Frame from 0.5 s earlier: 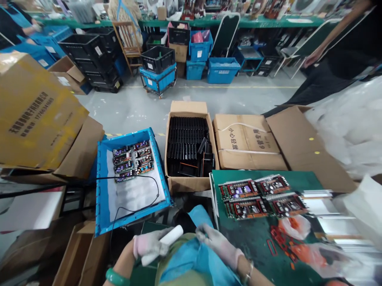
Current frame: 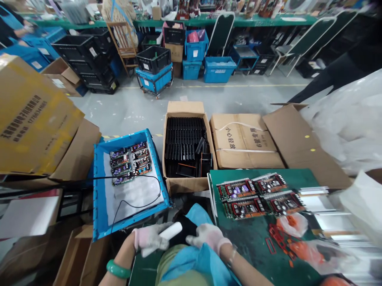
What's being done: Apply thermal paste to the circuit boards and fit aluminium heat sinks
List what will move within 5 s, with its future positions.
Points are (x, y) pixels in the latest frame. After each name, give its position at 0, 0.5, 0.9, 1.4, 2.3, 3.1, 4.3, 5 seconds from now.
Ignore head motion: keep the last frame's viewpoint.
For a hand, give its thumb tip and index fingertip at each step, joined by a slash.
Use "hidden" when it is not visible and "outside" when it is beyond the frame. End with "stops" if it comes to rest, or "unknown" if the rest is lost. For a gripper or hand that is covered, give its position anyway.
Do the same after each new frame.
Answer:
white power bank: (165, 237) (181, 237) (190, 232) (193, 230) (197, 225) (197, 226) hidden hidden
black cable: (140, 176) (144, 166) (149, 165) (150, 162) (159, 191) (147, 186) (144, 219) (139, 204)
left hand: (166, 248)/(174, 226) (185, 255)/(184, 233) (189, 246)/(184, 230) (201, 236)/(193, 234) (163, 230)/(164, 231) (165, 226)/(169, 227) (196, 213)/(201, 220) (189, 231)/(189, 230)
right hand: (188, 237)/(198, 244) (198, 220)/(199, 223) (203, 222)/(205, 227) (202, 223)/(204, 227) (204, 222)/(205, 227) (200, 231)/(200, 236) (198, 231)/(195, 230) (204, 219)/(205, 225)

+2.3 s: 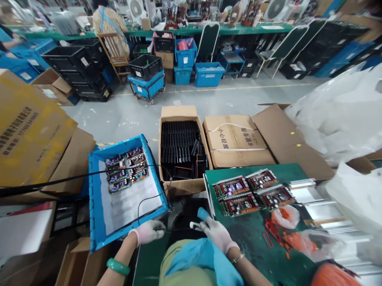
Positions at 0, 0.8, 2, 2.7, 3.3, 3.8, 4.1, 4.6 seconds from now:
black cable: (156, 195) (144, 192) (142, 224) (137, 210) (139, 217) (137, 220) (138, 219) (142, 227)
left hand: (162, 235)/(163, 235) (164, 230)/(168, 230) (193, 213)/(199, 221) (188, 233)/(189, 233) (190, 225)/(190, 216) (196, 221)/(195, 219) (179, 217)/(182, 216) (199, 217)/(194, 214)
right hand: (203, 222)/(204, 228) (199, 232)/(199, 237) (197, 232)/(194, 232) (202, 220)/(203, 226) (202, 223)/(203, 230) (201, 223)/(202, 229) stops

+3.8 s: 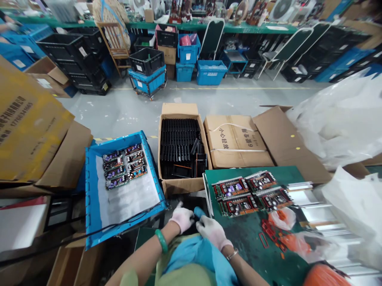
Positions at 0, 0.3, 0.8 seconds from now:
black cable: (134, 218) (135, 217) (139, 225)
left hand: (195, 220)/(193, 218) (178, 216)/(180, 215) (198, 216)/(192, 214)

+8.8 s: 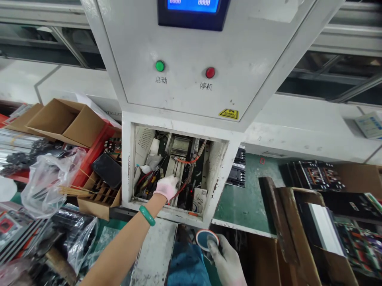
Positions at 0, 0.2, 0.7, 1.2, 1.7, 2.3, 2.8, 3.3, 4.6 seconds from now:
small round white container: (207, 239) (204, 238) (205, 237) (207, 234) (205, 234) (200, 231) (164, 247) hidden hidden
left hand: (177, 186)/(176, 183) (178, 186)/(177, 183) (179, 174)/(177, 172) (183, 168)/(179, 166) (183, 169)/(180, 166) (184, 171)/(183, 166) (126, 232)/(134, 225) unknown
right hand: (209, 238)/(205, 244) (207, 237)/(203, 242) (207, 235)/(203, 239) (210, 232)/(204, 235) (207, 233)/(204, 235) (202, 229)/(198, 228) (169, 242)/(166, 238) unknown

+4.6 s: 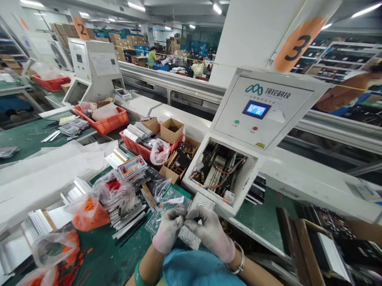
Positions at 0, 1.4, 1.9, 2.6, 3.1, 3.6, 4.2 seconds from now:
right hand: (187, 221)/(185, 221) (219, 174)/(221, 178) (218, 183)/(218, 184) (217, 182)/(219, 182) (216, 177)/(217, 179) (205, 189)/(194, 194) (196, 202)/(194, 198)

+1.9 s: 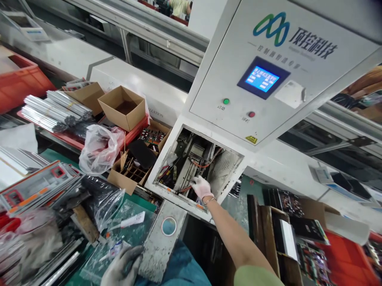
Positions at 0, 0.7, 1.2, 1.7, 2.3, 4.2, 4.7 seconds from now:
small round white container: (169, 226) (169, 226) (169, 226) hidden hidden (167, 234) (172, 226)
left hand: (139, 256)/(141, 250) (146, 256)/(148, 251) (142, 260)/(146, 254) outside outside/(143, 267) unknown
right hand: (191, 182)/(191, 183) (190, 181)/(192, 179) (188, 179)/(190, 181) (155, 278)/(137, 274) outside (168, 236)/(175, 219) (172, 221)/(174, 219)

